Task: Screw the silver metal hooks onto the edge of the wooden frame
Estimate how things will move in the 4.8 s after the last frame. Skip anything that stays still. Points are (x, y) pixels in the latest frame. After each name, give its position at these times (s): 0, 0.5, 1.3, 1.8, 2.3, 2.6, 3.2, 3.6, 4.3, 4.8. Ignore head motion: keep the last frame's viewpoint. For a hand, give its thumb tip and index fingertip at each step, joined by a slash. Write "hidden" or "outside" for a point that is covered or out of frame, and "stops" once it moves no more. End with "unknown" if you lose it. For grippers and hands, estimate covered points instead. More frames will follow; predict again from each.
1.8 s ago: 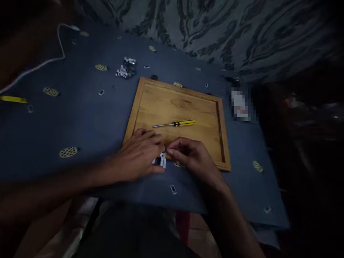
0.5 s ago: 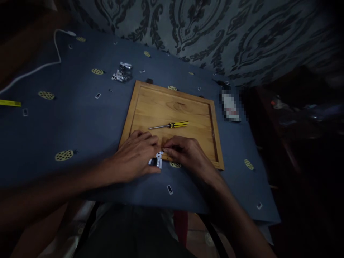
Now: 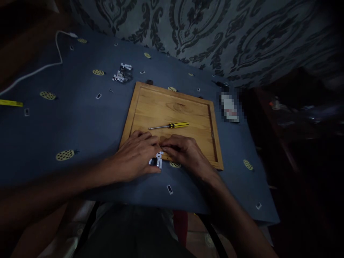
right hand: (163, 147)/(159, 148) (162, 148)/(164, 151) (158, 154)/(165, 156) (159, 153)/(164, 155) (154, 155)/(162, 158) (156, 155)/(162, 157) (155, 155)/(163, 157) (154, 155)/(164, 158) (164, 160)/(155, 153) (163, 160)/(154, 153)

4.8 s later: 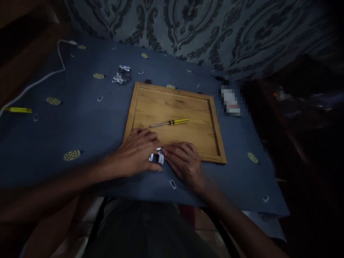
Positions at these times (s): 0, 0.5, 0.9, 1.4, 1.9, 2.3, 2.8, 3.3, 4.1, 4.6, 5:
yellow and black screwdriver: (171, 123) (171, 123) (171, 123) (171, 123) (171, 123) (173, 120) (200, 133) (189, 138) (181, 144) (178, 143) (178, 140)
right hand: (165, 156)/(155, 150) (164, 155)/(154, 150) (164, 155)/(156, 148) (165, 155)/(157, 147) (183, 124)/(181, 108) (181, 125)/(178, 122) (233, 112)/(225, 110) (209, 124)/(206, 118) (186, 144)/(191, 123) (176, 144)/(174, 123) (170, 140)/(181, 133)

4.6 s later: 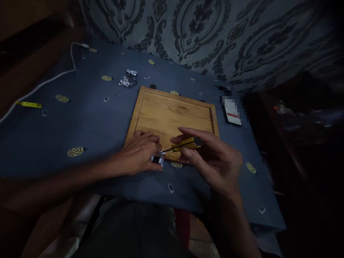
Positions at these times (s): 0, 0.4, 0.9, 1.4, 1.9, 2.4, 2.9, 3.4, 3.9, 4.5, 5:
yellow and black screwdriver: (179, 147) (180, 145) (179, 145) (182, 145) (179, 148) (171, 142) (177, 143) (177, 145) (177, 147) stops
right hand: (178, 148)/(177, 128) (172, 143)/(183, 138) (184, 143)/(182, 134) (189, 140)/(183, 126) (179, 145)/(186, 143) (173, 135)/(171, 132) (182, 136)/(178, 125) (183, 139)/(180, 128) (178, 141)/(182, 141) (179, 145)/(181, 141) (170, 148)/(179, 144)

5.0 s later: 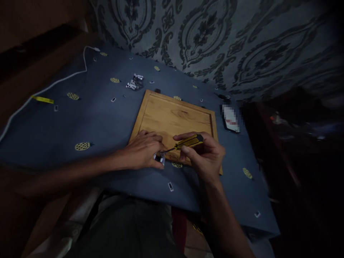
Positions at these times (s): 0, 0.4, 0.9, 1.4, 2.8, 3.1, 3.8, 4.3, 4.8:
yellow and black screwdriver: (181, 145) (182, 140) (188, 142) (189, 142) (191, 139) (188, 139) (187, 141) (186, 144) (186, 144)
right hand: (174, 146)/(182, 144) (185, 139)/(178, 130) (187, 142)/(181, 136) (186, 145)/(185, 140) (189, 137)/(185, 131) (187, 138)/(183, 133) (183, 143)/(180, 135) (182, 146)/(183, 140) (181, 145)/(181, 143)

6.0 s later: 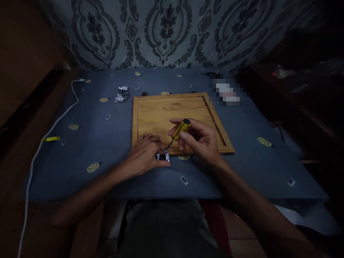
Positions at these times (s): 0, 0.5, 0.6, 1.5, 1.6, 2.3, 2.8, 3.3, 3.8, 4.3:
yellow and black screwdriver: (177, 135) (177, 136) (176, 135) (176, 138) (176, 138) (178, 137) (182, 136) (179, 137) (177, 141) (177, 144)
right hand: (175, 134)/(170, 126) (174, 137)/(174, 133) (173, 136)/(170, 128) (170, 142)/(174, 138) (170, 142)/(176, 137) (172, 137)/(178, 137) (179, 131)/(184, 133) (174, 135)/(183, 136) (169, 144)/(175, 140) (170, 148)/(173, 141)

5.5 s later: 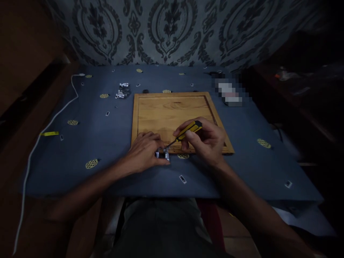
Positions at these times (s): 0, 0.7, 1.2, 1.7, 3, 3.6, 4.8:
right hand: (183, 131)/(179, 131) (183, 137)/(173, 133) (175, 140)/(173, 139) (186, 131)/(182, 129) (175, 139)/(172, 137) (171, 140)/(177, 135) (171, 137)/(177, 137)

